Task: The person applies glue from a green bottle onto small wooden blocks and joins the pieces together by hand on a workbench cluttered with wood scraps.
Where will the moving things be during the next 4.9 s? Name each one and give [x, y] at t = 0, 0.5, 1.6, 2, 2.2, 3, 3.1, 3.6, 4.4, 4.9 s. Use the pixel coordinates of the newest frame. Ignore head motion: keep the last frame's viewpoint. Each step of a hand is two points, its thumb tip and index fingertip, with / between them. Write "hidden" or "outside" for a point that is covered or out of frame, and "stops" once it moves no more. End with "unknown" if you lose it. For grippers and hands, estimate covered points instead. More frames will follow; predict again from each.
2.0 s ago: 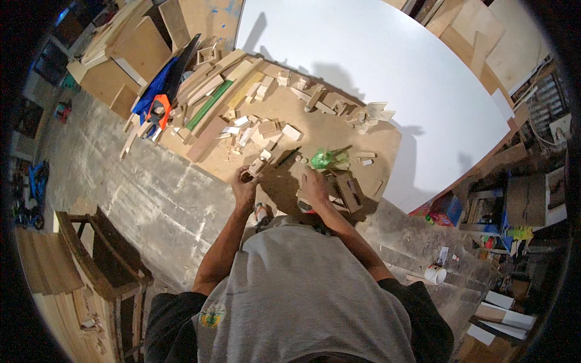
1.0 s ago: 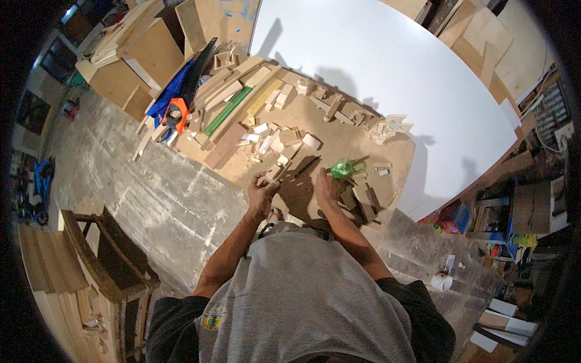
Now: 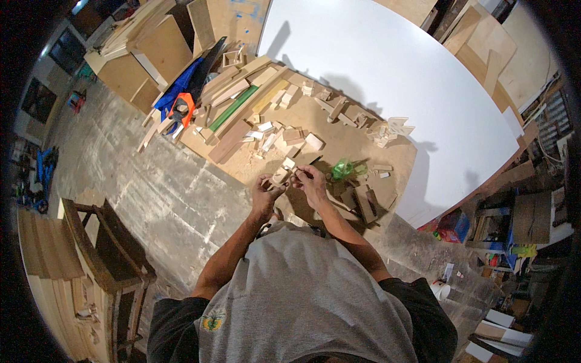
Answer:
small wooden toy car body: [282, 172] [282, 170] [282, 167] [281, 170] [281, 170] [277, 170] [276, 171] [268, 175] [276, 178] [280, 177]
small round wooden wheel: [295, 170] [294, 168] [286, 179] [284, 182] [283, 183] hidden hidden hidden [320, 182] [320, 182]
left hand: [283, 187]/[274, 176] [282, 185]/[274, 174] [279, 183]/[273, 171] [279, 184]/[272, 173] [280, 184]/[274, 172] [271, 182]/[269, 170] [270, 183]/[268, 171] [267, 188]/[261, 174] [275, 192]/[263, 182] [278, 199]/[266, 181]
right hand: [298, 171]/[297, 169] [298, 172]/[298, 167] [289, 179]/[289, 180] [288, 182]/[287, 182] [287, 183]/[285, 183] [323, 186]/[326, 179] [326, 186]/[330, 178] [323, 187]/[323, 180] [374, 184]/[376, 179] [372, 175]/[372, 172]

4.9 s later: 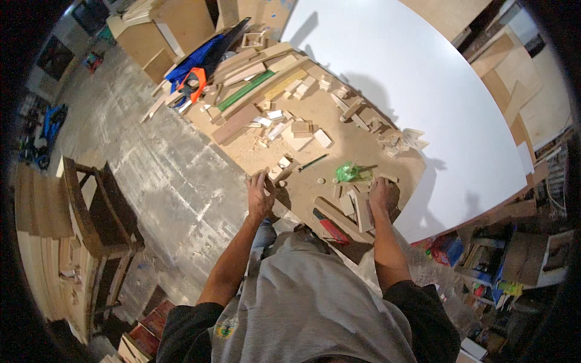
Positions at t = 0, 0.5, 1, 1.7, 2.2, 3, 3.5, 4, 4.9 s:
reddish-brown wooden plank: [235, 124] [235, 124] [235, 124] [203, 125] [239, 125] stops
thin pale wooden slats: hidden hidden hidden hidden hidden [263, 66] [263, 66] [259, 56] [250, 60]
left hand: [275, 190]/[265, 171] [237, 150]/[230, 140] [233, 150]/[224, 139] [201, 151]/[195, 143] [232, 148]/[227, 131] [236, 108]/[233, 102] [230, 91]/[235, 69] [225, 86]/[231, 61] [200, 64]/[206, 54]
right hand: [374, 182]/[375, 179] [382, 193]/[385, 189] [365, 217]/[368, 214] [256, 141]/[257, 128] [304, 104]/[308, 87] [281, 80]/[282, 74] [263, 73]/[269, 64] [257, 60]/[264, 55] [247, 97]/[250, 89]

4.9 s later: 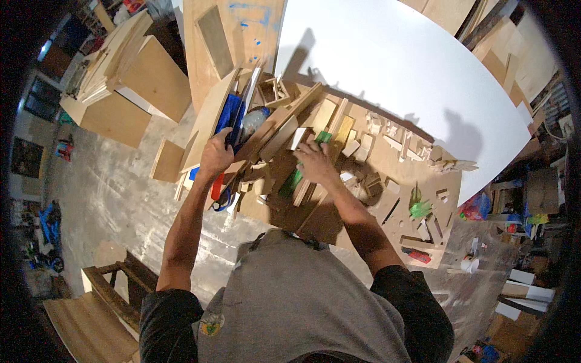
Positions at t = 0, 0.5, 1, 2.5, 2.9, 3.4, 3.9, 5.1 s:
handsaw with orange handle: [232, 141] [233, 134] [233, 130] [235, 154] stops
thin pale wooden slats: [286, 123] [286, 123] [292, 120] [351, 88] [328, 113] [287, 140] stops
long green strip: [299, 172] [299, 172] [299, 172] [299, 172] [307, 156] [297, 166] [293, 148] [296, 158]
left hand: [228, 145]/[229, 129] [225, 145]/[227, 128] [227, 147]/[228, 129] [301, 191]/[290, 180] [295, 187]/[291, 175] [277, 197]/[278, 183] [262, 175]/[262, 169] [297, 212]/[295, 205]
right hand: [299, 165]/[297, 153] [301, 136]/[296, 128] [307, 119]/[306, 113] [364, 86]/[364, 84] [355, 96]/[354, 99] [305, 143]/[303, 133] [327, 204]/[318, 193] [311, 228]/[323, 215]

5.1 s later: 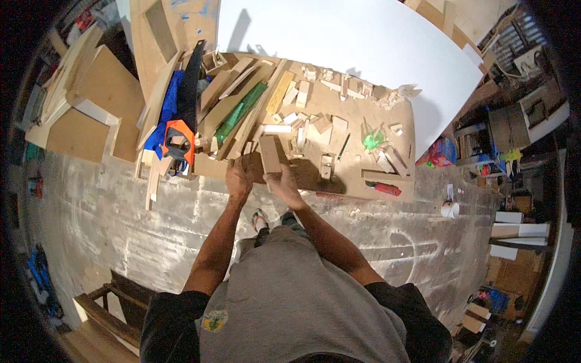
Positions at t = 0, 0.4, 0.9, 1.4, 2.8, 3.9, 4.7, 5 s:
thin wooden dowel stick: hidden hidden hidden hidden hidden [322, 197] [337, 168] [340, 161]
left hand: [250, 164]/[248, 157] [250, 164]/[249, 156] [242, 167]/[239, 166] [316, 186]/[308, 177] [301, 167]/[299, 162] [318, 201]/[316, 199] [317, 213]/[311, 209] [316, 214]/[310, 210]
right hand: [267, 175]/[277, 163] [265, 182]/[271, 163] [312, 198]/[313, 197] [332, 181]/[330, 171] [335, 179]/[335, 171] [339, 198]/[333, 189] [336, 174]/[337, 170] [338, 166]/[339, 163]

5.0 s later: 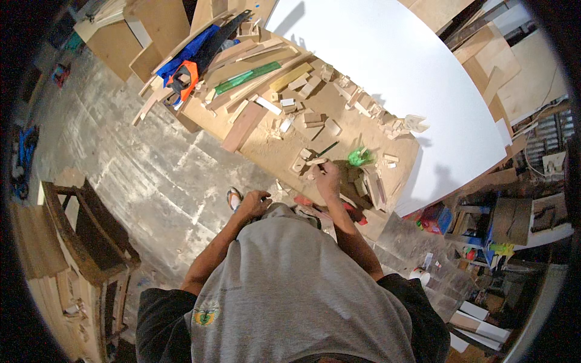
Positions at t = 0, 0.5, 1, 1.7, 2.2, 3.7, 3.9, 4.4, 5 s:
thin wooden dowel stick: [317, 162] [328, 149] hidden hidden hidden hidden hidden hidden hidden
left hand: [270, 201]/[267, 196] [265, 191]/[261, 192] [273, 163]/[280, 153] [261, 154]/[259, 152] [321, 213]/[322, 208] [328, 213]/[326, 208] [323, 208]/[319, 207] [300, 204]/[293, 208] [288, 211]/[282, 212]
right hand: [313, 165]/[315, 163] [322, 150]/[326, 146] [312, 145]/[308, 136] [323, 176]/[324, 174] [330, 210]/[333, 195] [342, 207]/[345, 190] [351, 190]/[353, 182] [348, 175]/[344, 165] [340, 167]/[341, 164]

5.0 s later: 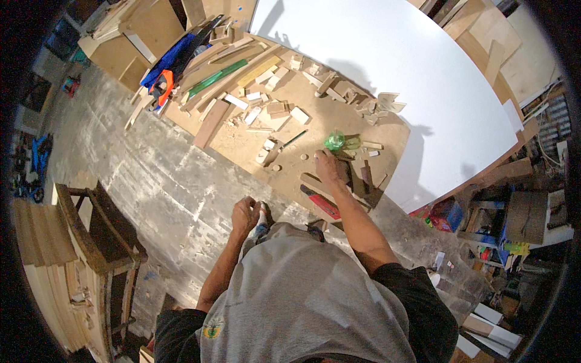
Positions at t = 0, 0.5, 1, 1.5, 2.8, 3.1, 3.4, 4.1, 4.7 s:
small round wooden wheel: [277, 168] [277, 168] [275, 165] [296, 182] hidden hidden hidden hidden hidden
white rectangular wooden block: [236, 101] [236, 101] [236, 101] [236, 101] [236, 101] [236, 101] [236, 97] [237, 87] [232, 101]
left hand: [259, 203]/[254, 205] [259, 206]/[255, 208] [257, 208]/[252, 210] [289, 180]/[290, 183] [239, 154]/[237, 155] [216, 133]/[211, 123] [259, 93]/[260, 84] [234, 96]/[239, 91] [267, 163]/[268, 161]
right hand: [316, 159]/[318, 155] [303, 164]/[303, 157] [277, 173]/[274, 170] [294, 187]/[295, 177] [313, 158]/[315, 154] [316, 159]/[320, 150] [316, 160]/[318, 154] [317, 162]/[318, 157] [315, 159]/[316, 151]

